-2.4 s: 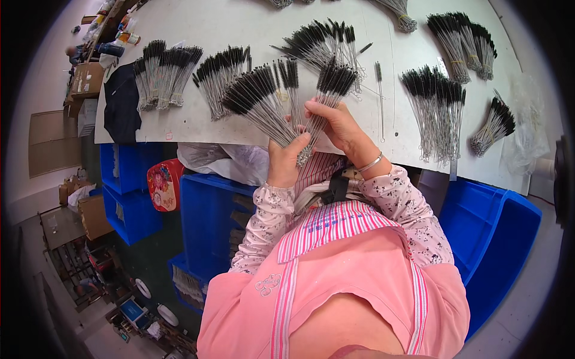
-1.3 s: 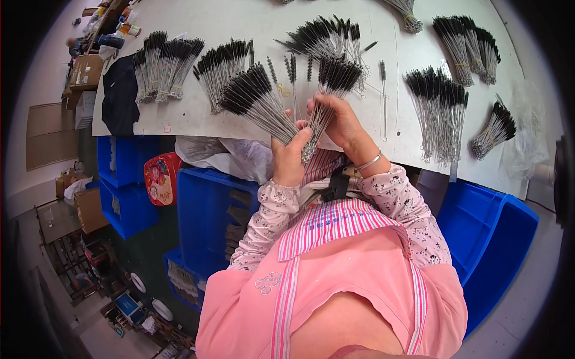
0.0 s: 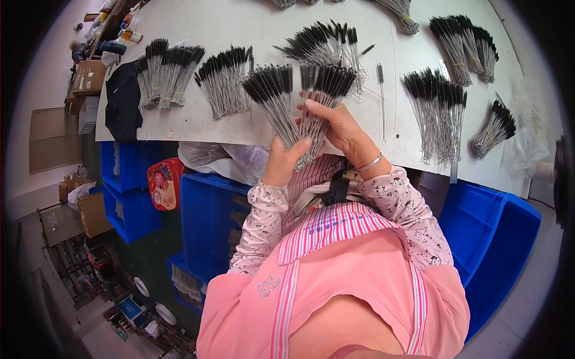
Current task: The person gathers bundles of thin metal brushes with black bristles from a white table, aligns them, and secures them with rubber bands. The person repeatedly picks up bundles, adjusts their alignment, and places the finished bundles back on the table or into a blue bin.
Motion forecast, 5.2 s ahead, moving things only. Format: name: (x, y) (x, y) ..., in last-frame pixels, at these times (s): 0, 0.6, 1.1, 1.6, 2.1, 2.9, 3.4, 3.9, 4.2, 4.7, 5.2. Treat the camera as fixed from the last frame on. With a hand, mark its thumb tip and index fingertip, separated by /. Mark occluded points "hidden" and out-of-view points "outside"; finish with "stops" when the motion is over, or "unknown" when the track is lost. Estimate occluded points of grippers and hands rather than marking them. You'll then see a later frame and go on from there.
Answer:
bundle of black-bristled wire brushes: (299, 106) (303, 108) (309, 92) (316, 92) (306, 99) (283, 106) (279, 109) (282, 105) (289, 105) (294, 106) (294, 106)
left hand: (309, 140)/(306, 121) (312, 146)/(313, 128) (306, 131)/(291, 110) (320, 143)/(296, 116) (328, 153)/(325, 142) (310, 143)/(302, 124) (307, 144)/(298, 127) (310, 141)/(300, 125) (316, 140)/(306, 123) (316, 141)/(312, 126) (310, 140)/(308, 125)
right hand: (308, 103)/(302, 99) (308, 105)/(303, 100) (293, 105)/(295, 99) (297, 102)/(296, 95) (294, 121)/(290, 107) (310, 95)/(304, 93) (304, 104)/(301, 98) (307, 105)/(305, 96) (306, 107)/(303, 99) (308, 105)/(308, 101) (310, 103)/(306, 97)

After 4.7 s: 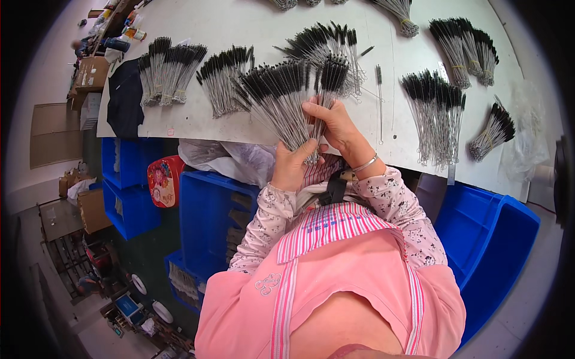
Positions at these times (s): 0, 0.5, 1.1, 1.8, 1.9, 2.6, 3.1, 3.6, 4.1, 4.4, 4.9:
bundle of black-bristled wire brushes: (292, 106) (292, 106) (291, 109) (296, 109) (295, 109) (305, 135) (293, 138) (294, 133) (296, 140) stops
single black-bristled wire brush: (380, 101) (380, 101) (380, 101) (380, 101) (380, 101) (380, 101) (380, 101) (380, 101) (390, 105) (390, 114) (395, 115)
left hand: (313, 140)/(309, 126) (307, 139)/(306, 124) (309, 138)/(307, 128) (314, 139)/(310, 130) (313, 139)/(309, 131) (324, 184)/(327, 173) (304, 179)/(308, 151) (318, 162)/(320, 150) stops
right hand: (305, 104)/(306, 101) (308, 103)/(305, 97) (307, 106)/(302, 100) (317, 103)/(304, 101) (318, 102)/(302, 101) (303, 141)/(283, 128) (291, 171)/(270, 146) (369, 113)/(380, 116) (391, 117)/(389, 122) (394, 126)/(393, 124) (398, 130)/(397, 128)

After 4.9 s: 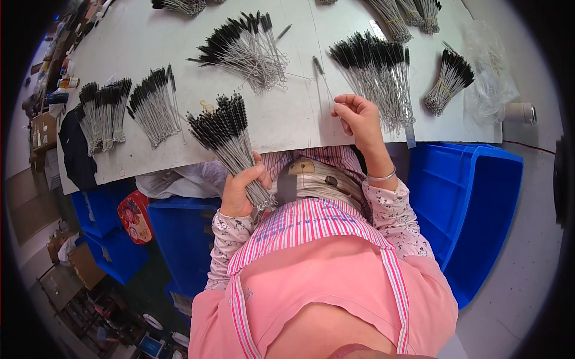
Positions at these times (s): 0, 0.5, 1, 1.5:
bundle of black-bristled wire brushes: (232, 149) (194, 136) (200, 80) (214, 75)
left hand: (259, 168)/(259, 155) (224, 146)/(222, 135) (226, 79)/(224, 79) (240, 72)/(239, 72)
right hand: (337, 106)/(336, 103) (323, 78)/(326, 78) (270, 31)/(277, 33) (267, 40)/(273, 47)

